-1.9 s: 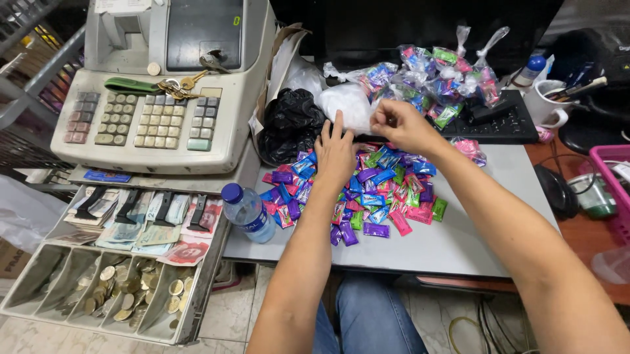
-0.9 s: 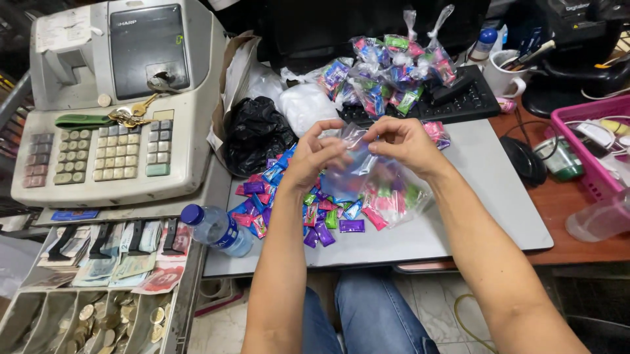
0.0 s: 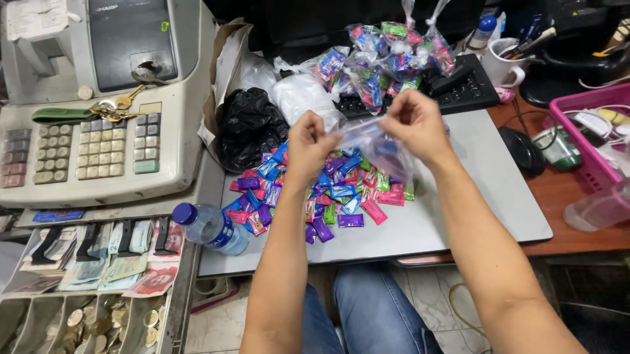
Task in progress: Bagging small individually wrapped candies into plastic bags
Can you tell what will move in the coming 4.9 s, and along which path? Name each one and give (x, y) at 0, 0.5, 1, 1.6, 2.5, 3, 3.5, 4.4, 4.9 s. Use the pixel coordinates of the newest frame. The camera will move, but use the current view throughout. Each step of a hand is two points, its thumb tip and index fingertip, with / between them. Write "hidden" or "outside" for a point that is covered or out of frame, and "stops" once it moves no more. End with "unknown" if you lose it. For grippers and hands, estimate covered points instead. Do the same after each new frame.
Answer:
clear plastic bag: (374, 149) (369, 151) (370, 149) (372, 155) (374, 148) (373, 162) (369, 152) (366, 160) (371, 122)
left hand: (343, 134)/(324, 131) (327, 142)/(346, 140) (335, 144)/(349, 134) (359, 154)/(363, 125) (358, 159)/(351, 121) (370, 166)/(366, 124) (353, 151)/(346, 117) (358, 149)/(352, 119) (359, 122)/(356, 78)
right hand: (378, 122)/(391, 111) (410, 154)/(395, 125) (402, 152)/(406, 137) (385, 150)/(376, 148) (437, 161)/(436, 143) (368, 151)/(367, 129) (397, 158)/(386, 141) (363, 147)/(351, 145) (398, 118)/(392, 83)

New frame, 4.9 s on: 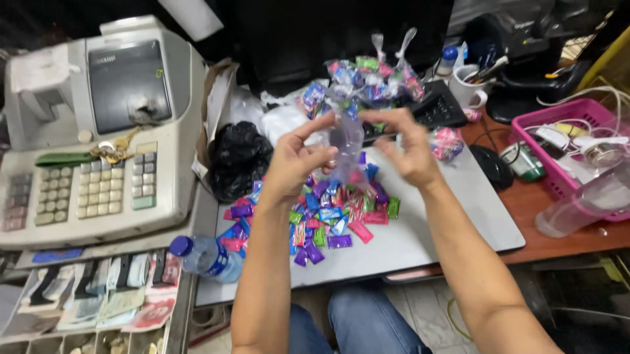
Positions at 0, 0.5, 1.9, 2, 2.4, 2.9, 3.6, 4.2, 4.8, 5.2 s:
clear plastic bag: (348, 149) (341, 107) (335, 120) (333, 121) (341, 133) (344, 139) (347, 139) (346, 134) (335, 125) (338, 126)
green wrapped candy: hidden hidden hidden hidden (421, 102) (375, 89) (370, 81) hidden hidden hidden
pink wrapped candy: hidden hidden hidden (373, 176) (386, 102) (361, 110) (362, 106) hidden hidden hidden
left hand: (337, 151)/(332, 112) (335, 104)/(332, 59) (334, 118)/(336, 76) (332, 117)/(336, 75) (345, 125)/(353, 90) (349, 129)/(357, 89) (349, 131)/(355, 85) (350, 124)/(352, 84) (332, 116)/(334, 81) (334, 117)/(334, 82)
right hand: (372, 145)/(364, 114) (365, 176)/(365, 168) (384, 191)/(384, 185) (382, 179)/(380, 173) (402, 127)/(403, 112) (363, 113)/(363, 107) (371, 102)/(364, 111) (366, 124)/(365, 107) (378, 190)/(356, 167) (388, 157)/(376, 154)

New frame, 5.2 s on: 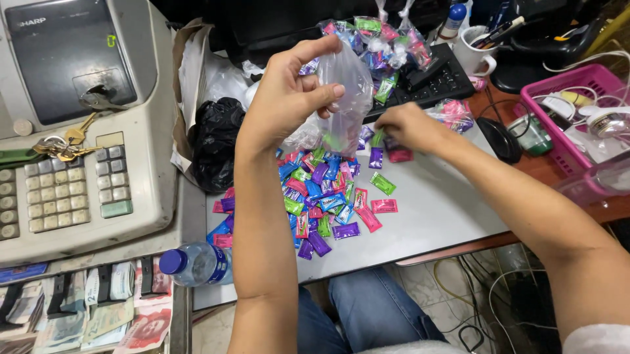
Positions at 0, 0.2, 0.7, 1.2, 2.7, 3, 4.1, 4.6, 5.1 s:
clear plastic bag: (345, 100) (347, 106) (347, 104) (345, 99) (352, 77) (363, 64) (413, 147) (408, 144) (447, 150)
green wrapped candy: (378, 137) (391, 86) hidden hidden hidden hidden hidden hidden hidden
left hand: (342, 91)/(339, 45) (348, 92)/(350, 49) (345, 91)/(342, 41) (342, 85)/(339, 35) (373, 52)/(399, 48) (378, 56)/(387, 76) (412, 123)/(459, 116) (404, 127)/(411, 121) (460, 141)/(459, 133)
right hand: (388, 130)/(375, 126) (411, 71)/(391, 70) (367, 64)/(350, 39) (406, 164)/(405, 156) (368, 141)/(377, 136) (433, 130)/(426, 149) (433, 123)/(464, 99) (409, 135)/(441, 113) (463, 134)/(460, 122)

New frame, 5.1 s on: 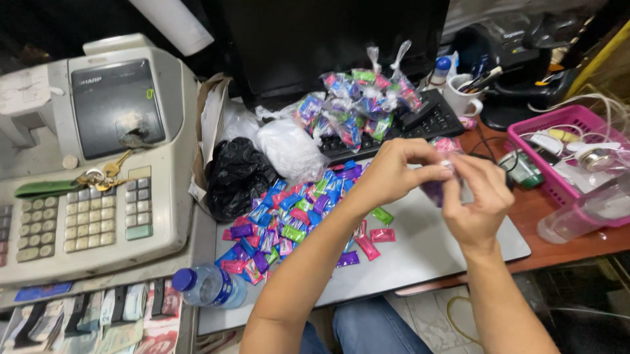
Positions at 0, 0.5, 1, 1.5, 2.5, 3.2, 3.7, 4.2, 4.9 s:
clear plastic bag: (440, 185) (454, 189) (405, 158) stops
clear plastic bag: hidden hidden hidden (344, 141) (367, 176) (340, 189) (330, 182) (327, 177) (354, 194)
purple wrapped candies: hidden hidden hidden hidden hidden hidden hidden (382, 192) (390, 175)
left hand: (450, 176)/(449, 169) (445, 182)/(435, 183) (321, 171)/(325, 134) (302, 156)/(298, 153) (318, 173)/(303, 161) (346, 174)/(327, 165) (294, 164)/(308, 168) (301, 162)/(305, 160) (341, 184)/(360, 179)
right hand: (453, 171)/(448, 160) (493, 130)/(484, 132) (316, 180)/(320, 179) (379, 113)/(381, 117) (383, 142)/(382, 134) (343, 176)/(353, 164) (362, 181)/(356, 161) (375, 170)/(373, 164) (389, 187)/(388, 177)

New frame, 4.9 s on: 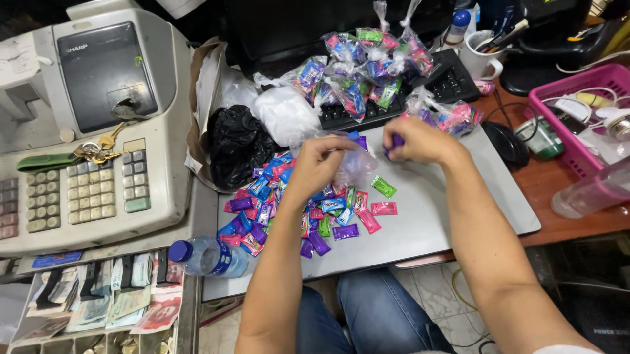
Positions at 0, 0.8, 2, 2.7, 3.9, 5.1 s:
clear plastic bag: (352, 165) (346, 157) (359, 111) (350, 152) (316, 106) (342, 117)
green wrapped candy: (384, 187) (384, 187) (406, 190) hidden hidden hidden
pink wrapped candy: (384, 208) (384, 208) (386, 191) hidden hidden hidden
purple wrapped candies: (394, 146) (346, 139) (365, 116) hidden hidden hidden
purple and blue wrapped candies: hidden hidden hidden hidden (360, 97) (354, 78)
left hand: (340, 155)/(359, 150) (347, 159)/(346, 123) (347, 116)/(364, 75) (329, 125)/(350, 97) (300, 110)/(310, 71) (324, 96)/(322, 101)
right hand: (393, 158)/(392, 147) (379, 150)/(384, 142) (389, 201)/(396, 196) (368, 121)/(372, 116) (365, 94)/(359, 82) (348, 79)/(339, 77)

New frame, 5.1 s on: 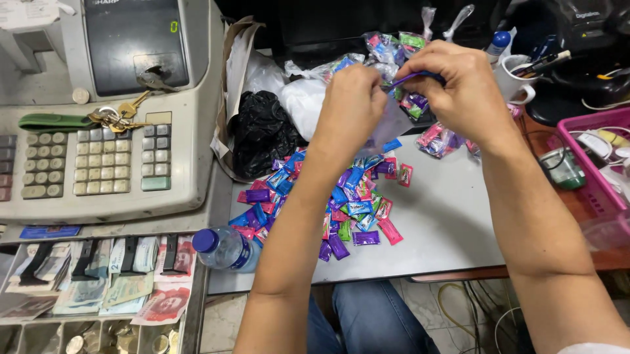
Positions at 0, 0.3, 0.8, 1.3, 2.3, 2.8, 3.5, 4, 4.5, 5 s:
clear plastic bag: (387, 118) (390, 109) (387, 115) (374, 120) (359, 99) (364, 94) (396, 120) (378, 131) (379, 128) (372, 121)
purple and blue wrapped candies: (413, 79) (406, 77) (397, 79) (394, 79) hidden hidden hidden hidden hidden hidden
purple wrapped candy: hidden hidden hidden hidden hidden (380, 167) (388, 92) (368, 91) (365, 92) (354, 99)
left hand: (372, 94)/(369, 98) (378, 89)/(374, 91) (377, 88)/(371, 96) (376, 102)/(380, 72) (366, 78)/(357, 39) (366, 77)/(360, 40) (391, 109)/(393, 66) (384, 105)/(390, 64) (379, 103)/(390, 67) (351, 108)/(365, 92)
right hand: (406, 79)/(398, 76) (407, 79)/(396, 75) (400, 84)/(391, 79) (392, 83)/(380, 77) (409, 80)/(408, 69) (386, 175)/(389, 166) (405, 87)/(403, 82) (393, 85)/(394, 84) (390, 92)/(400, 82) (405, 184)/(409, 178)

